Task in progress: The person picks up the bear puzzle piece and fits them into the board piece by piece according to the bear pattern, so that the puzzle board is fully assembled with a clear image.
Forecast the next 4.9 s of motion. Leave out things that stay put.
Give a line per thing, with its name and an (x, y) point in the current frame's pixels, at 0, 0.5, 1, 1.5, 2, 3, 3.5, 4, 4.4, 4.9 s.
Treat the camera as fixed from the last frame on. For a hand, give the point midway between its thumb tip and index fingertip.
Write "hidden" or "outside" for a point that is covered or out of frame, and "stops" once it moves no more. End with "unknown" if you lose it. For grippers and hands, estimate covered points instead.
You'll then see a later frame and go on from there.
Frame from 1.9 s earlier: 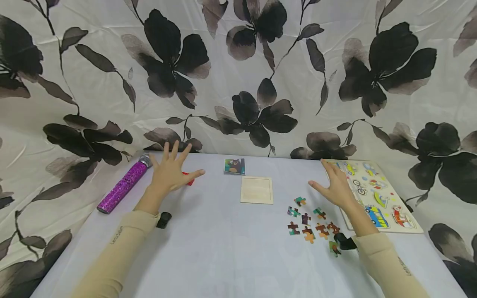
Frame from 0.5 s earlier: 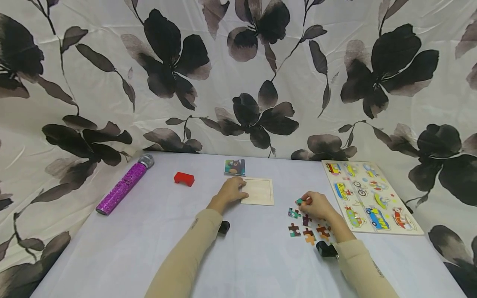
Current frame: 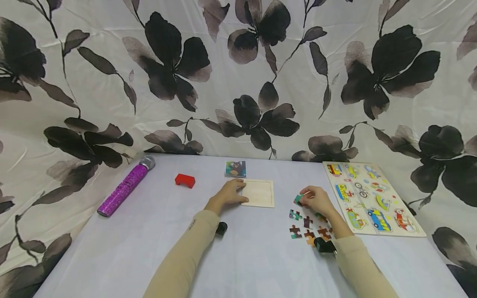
green and orange jigsaw piece: (299, 200) (283, 180) (265, 178) (257, 181) (254, 183) (253, 185) (251, 192) (249, 194) (246, 196) (246, 198)
right hand: (293, 195) (275, 177) (262, 176) (252, 177) (251, 179) (250, 180) (243, 188) (241, 192) (237, 196) (240, 197)

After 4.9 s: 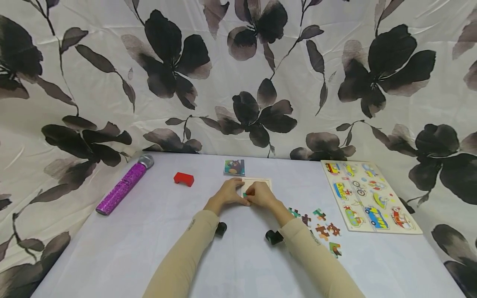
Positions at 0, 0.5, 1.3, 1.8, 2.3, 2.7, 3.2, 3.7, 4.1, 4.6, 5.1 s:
teal and brown jigsaw piece: (320, 214) (320, 214) (320, 214) (320, 214) (320, 212) (314, 205) (292, 185) (274, 180) (265, 178) (261, 177) (258, 177)
right hand: (239, 194) (240, 193) (278, 193) (310, 208) (311, 213) (306, 204) (285, 184) (268, 179) (259, 178) (255, 177) (255, 177)

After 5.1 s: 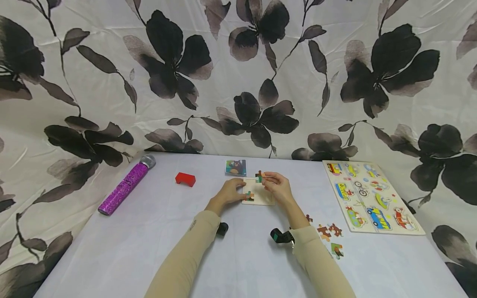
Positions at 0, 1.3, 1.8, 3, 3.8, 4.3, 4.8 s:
teal and brown jigsaw piece: (259, 177) (265, 178) (264, 177) (264, 175) (254, 180) (248, 190) (249, 191)
right hand: (256, 177) (259, 175) (260, 174) (259, 173) (252, 177) (242, 186) (242, 190)

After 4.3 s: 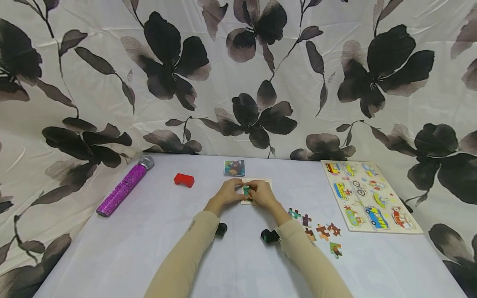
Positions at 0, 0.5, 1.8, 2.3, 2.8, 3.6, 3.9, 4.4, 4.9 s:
teal and blue jigsaw piece: (294, 214) (294, 214) (294, 214) (294, 213) (296, 213) (294, 189) (290, 180) (280, 176) (270, 182)
right hand: (241, 186) (241, 191) (290, 207) (292, 213) (287, 212) (286, 184) (281, 179) (272, 175) (265, 180)

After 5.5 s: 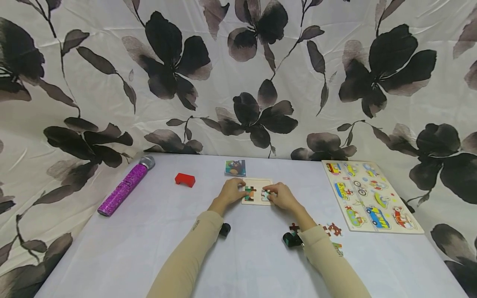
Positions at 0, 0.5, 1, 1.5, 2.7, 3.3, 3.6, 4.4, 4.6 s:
dark brown jigsaw piece with teal tip: (294, 227) (294, 227) (294, 227) (294, 227) (294, 228) (293, 212) (294, 181) (274, 170) (272, 172)
right hand: (258, 192) (257, 196) (257, 196) (257, 198) (285, 228) (286, 212) (283, 184) (266, 168) (267, 169)

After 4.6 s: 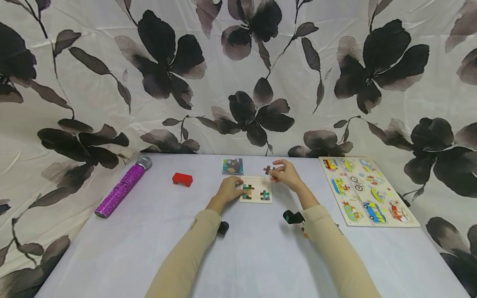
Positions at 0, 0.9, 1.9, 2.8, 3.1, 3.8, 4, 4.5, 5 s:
dark brown jigsaw piece with teal tip: (269, 171) (265, 176) (263, 173) (260, 170) (262, 171) (263, 176) (263, 177) (263, 183) (263, 184)
right hand: (264, 168) (260, 174) (257, 169) (258, 169) (259, 169) (261, 175) (262, 176) (260, 182) (256, 185)

